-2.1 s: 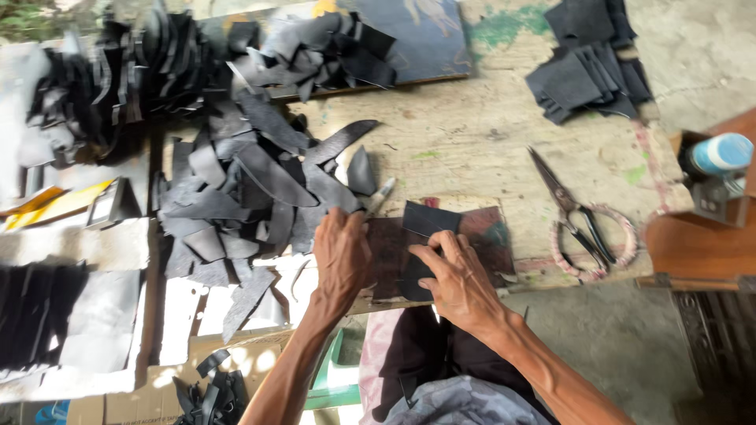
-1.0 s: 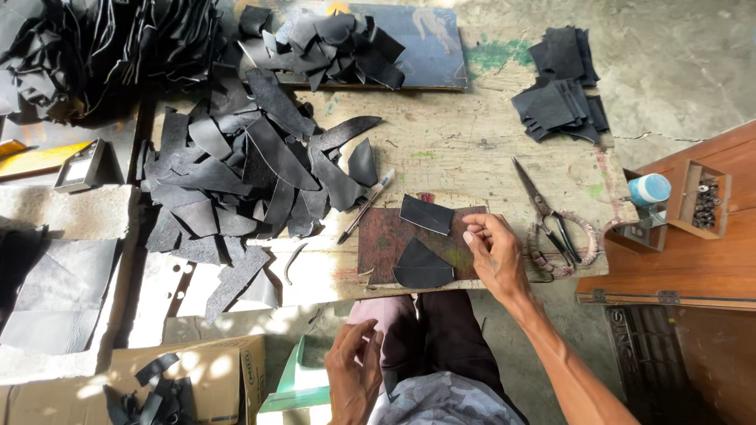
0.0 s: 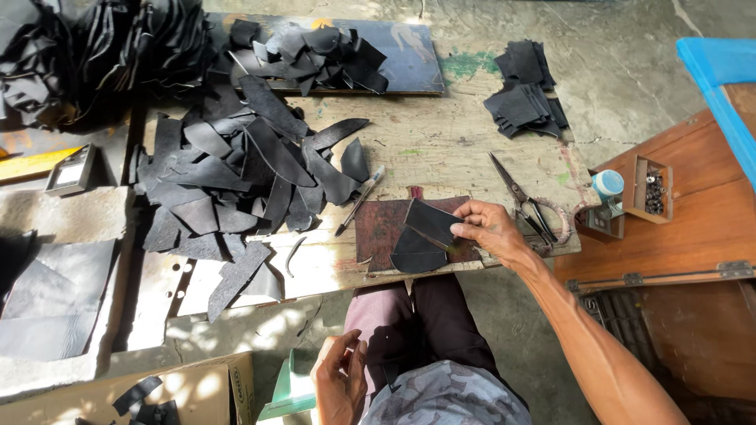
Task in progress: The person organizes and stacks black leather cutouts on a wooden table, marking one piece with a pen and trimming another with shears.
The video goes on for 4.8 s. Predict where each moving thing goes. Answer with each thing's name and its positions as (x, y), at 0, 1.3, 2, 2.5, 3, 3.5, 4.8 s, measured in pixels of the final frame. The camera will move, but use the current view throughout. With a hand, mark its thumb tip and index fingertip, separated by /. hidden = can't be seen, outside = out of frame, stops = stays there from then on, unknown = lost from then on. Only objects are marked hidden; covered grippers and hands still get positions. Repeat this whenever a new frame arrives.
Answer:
small rectangular black leather piece: (432, 222) (410, 247) (439, 214) (433, 216) (430, 223) stops
fan-shaped black leather piece: (417, 253) (417, 253) (417, 253) (417, 253) (422, 266) (419, 278) (406, 319)
left hand: (362, 346)/(359, 333) (372, 347)/(369, 336) (374, 345)/(372, 335) (378, 338)/(375, 330) (393, 303)/(382, 277) (393, 311)/(384, 281) (404, 326)/(397, 332)
right hand: (454, 230)/(452, 221) (430, 244)/(429, 242) (459, 220)/(456, 212) (452, 224)/(450, 211) (445, 296)/(442, 269) (431, 302)/(437, 282) (408, 318)/(411, 328)

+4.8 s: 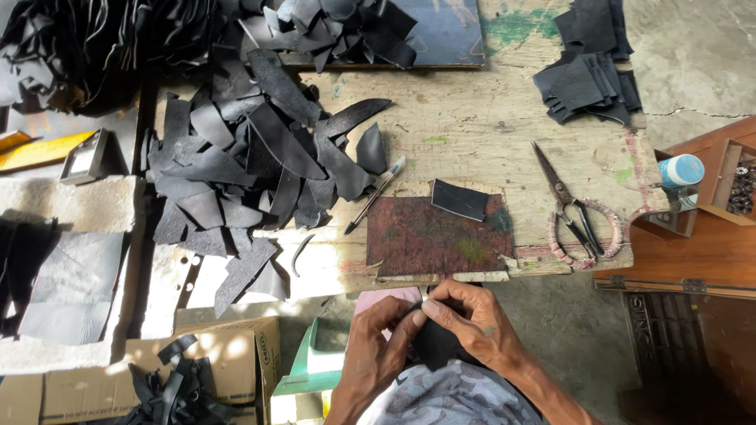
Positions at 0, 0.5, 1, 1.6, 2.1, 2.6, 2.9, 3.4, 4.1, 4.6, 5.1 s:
small rectangular black leather piece: (459, 199) (459, 199) (450, 200) (456, 125) (446, 116) (447, 117) (444, 118) (439, 121) stops
fan-shaped black leather piece: (423, 312) (498, 254) (419, 165) (438, 110) (430, 105) (432, 103) (429, 104) (433, 109) (430, 105) hidden hidden
triangular black leather piece: hidden hidden hidden hidden hidden outside outside outside hidden hidden (186, 84)
pointed dark grey leather scrap: hidden hidden hidden hidden hidden outside outside (290, 42) stops
left hand: (422, 315)/(415, 320) (408, 321)/(403, 319) (403, 157)/(398, 160) (386, 82)/(397, 63) (299, 23)/(263, 25) outside outside outside (234, 139)/(218, 143) (256, 142)/(248, 126) (158, 78)/(148, 75)
right hand: (427, 306)/(430, 316) (498, 224)/(491, 234) (452, 216)/(454, 185) (448, 130)/(451, 126) (439, 124)/(445, 120) (438, 125)/(445, 121) (436, 126)/(444, 122) (439, 118)/(440, 113) (462, 238)/(468, 217) (458, 241)/(460, 223) (456, 238)/(457, 223)

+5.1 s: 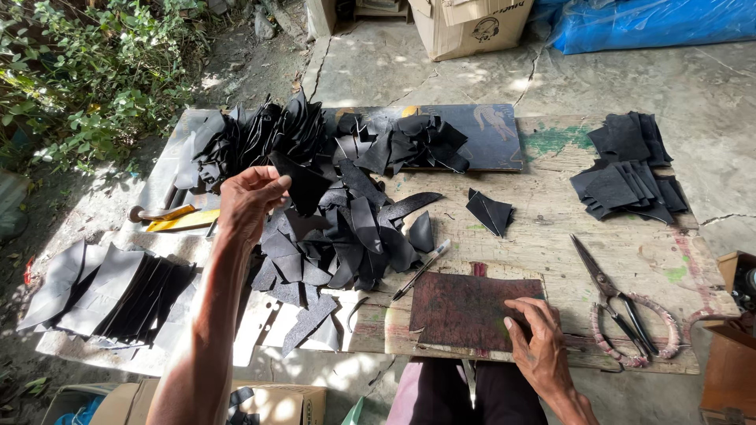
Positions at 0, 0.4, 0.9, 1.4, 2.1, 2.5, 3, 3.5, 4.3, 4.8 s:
clear ballpoint pen: (421, 270) (421, 270) (421, 270) (421, 270) (421, 270) (421, 270) (421, 270) (421, 270) (425, 249) (307, 268)
triangular black leather piece: (302, 183) (339, 203) (462, 328) (470, 352) (485, 328) (485, 331) (487, 331) (485, 329) (485, 333) (487, 326)
left hand: (287, 180)/(282, 178) (317, 195)/(313, 195) (432, 310)/(427, 309) (435, 338)/(434, 348) (450, 320)/(448, 318) (448, 330)/(441, 339) (449, 340)/(442, 347) (454, 342)/(442, 339) (418, 252)/(417, 255) (306, 246)/(303, 238)
right hand: (507, 321)/(508, 306) (505, 322)/(508, 302) (470, 337)/(468, 320) (503, 341)/(493, 335) (514, 308)/(517, 302) (509, 307)/(510, 301) (505, 308)/(507, 306) (486, 341)/(504, 303) (484, 343)/(505, 308) (500, 335)/(514, 302)

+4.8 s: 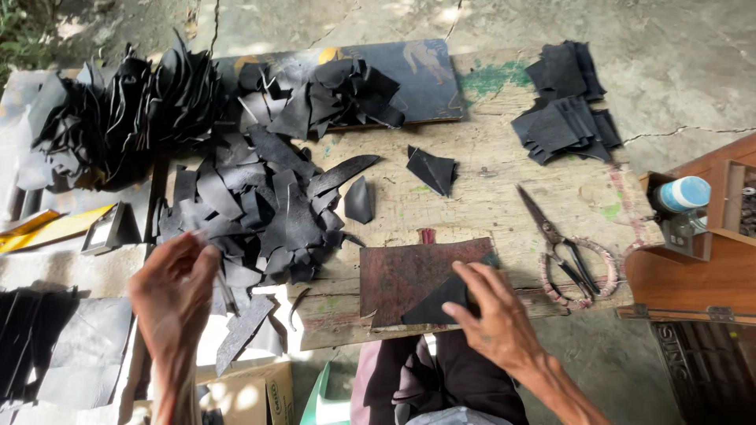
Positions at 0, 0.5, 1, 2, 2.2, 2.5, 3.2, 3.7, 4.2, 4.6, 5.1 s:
clear ballpoint pen: (220, 277) (320, 390) (335, 394) (322, 362) (389, 318) (441, 294) (246, 268) (96, 248) (138, 269) stops
small rectangular black leather piece: (431, 170) (431, 170) (431, 168) (426, 160) (426, 160) (432, 175) (416, 165) (351, 212) (346, 209) (343, 210) (352, 236)
fan-shaped black leather piece: hidden hidden (420, 160) (426, 139) (426, 139) (432, 153) (399, 154) hidden hidden hidden hidden
triangular black leather piece: (439, 305) (439, 305) (439, 305) (439, 305) (439, 305) (447, 308) (298, 243) stops
left hand: (212, 250)/(207, 240) (339, 381)/(339, 383) (351, 385)/(346, 383) (338, 382)/(335, 368) (398, 337)/(390, 313) (444, 315)/(428, 302) (170, 273)/(176, 277) (124, 237)/(112, 240) (147, 337)/(82, 321) (139, 331)/(92, 326) (124, 98)/(81, 72)
right hand: (450, 305)/(460, 267) (487, 227)/(485, 207) (434, 183)/(445, 152) (482, 181)/(487, 169) (487, 201)/(490, 190) (439, 185)/(459, 150) (418, 182)/(426, 161) (358, 223)/(357, 189) (354, 224)/(350, 193) (346, 227)/(344, 194) (427, 272)/(429, 249)

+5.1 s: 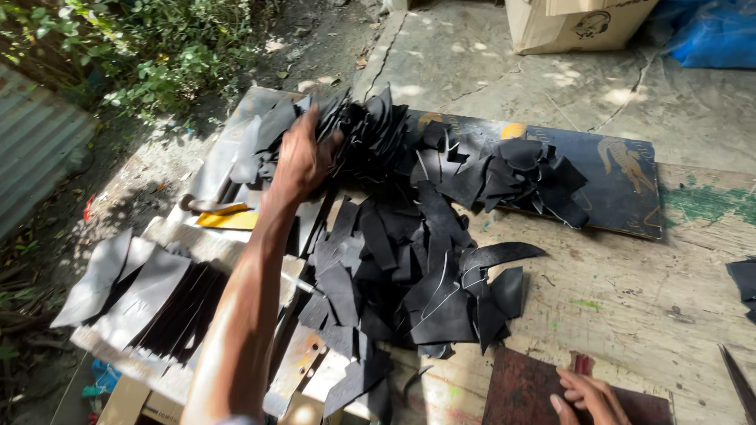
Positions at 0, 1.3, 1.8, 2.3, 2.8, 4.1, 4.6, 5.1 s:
stack of black leather cutouts: (295, 132) (236, 102) (597, 356) outside (471, 372) (436, 335) stops
large oval black leather piece: hidden hidden (605, 352) outside outside outside stops
left hand: (338, 132)/(314, 103) (227, 117)/(221, 102) (548, 421)/(574, 378) (540, 419)/(552, 398) (458, 369)/(454, 372) outside outside outside/(546, 421)
right hand: (554, 390)/(564, 365) (552, 410)/(561, 388) (617, 424)/(597, 376) outside/(622, 378) outside outside outside outside

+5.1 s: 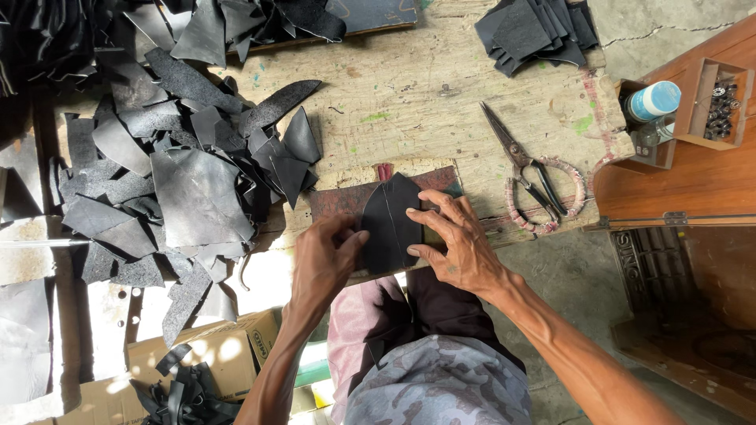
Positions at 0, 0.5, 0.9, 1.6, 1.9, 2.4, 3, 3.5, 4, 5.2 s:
shears with wrapped handles: (524, 163) (524, 163) (524, 163) (524, 163) (524, 163) (524, 163) (536, 146) (516, 231) (436, 282) (436, 274)
large oval black leather piece: (391, 222) (391, 223) (390, 222) (393, 223) (393, 220) (386, 198) (348, 197) (331, 195) (340, 194) (351, 196)
left hand: (363, 235)/(356, 221) (367, 230)/(358, 223) (366, 220)/(356, 216) (347, 266)/(339, 251) (361, 297)/(354, 281) (408, 288)/(402, 256) (373, 215)/(356, 191) (365, 220)/(340, 185) (377, 219)/(349, 183) (385, 219)/(359, 186)
right hand: (410, 252)/(409, 213) (405, 262)/(410, 214) (406, 259)/(412, 211) (409, 258)/(405, 212) (402, 230)/(412, 163) (426, 201)/(436, 186) (551, 192)/(561, 164) (489, 295)/(497, 292) (419, 300)/(431, 297) (429, 286)/(438, 292)

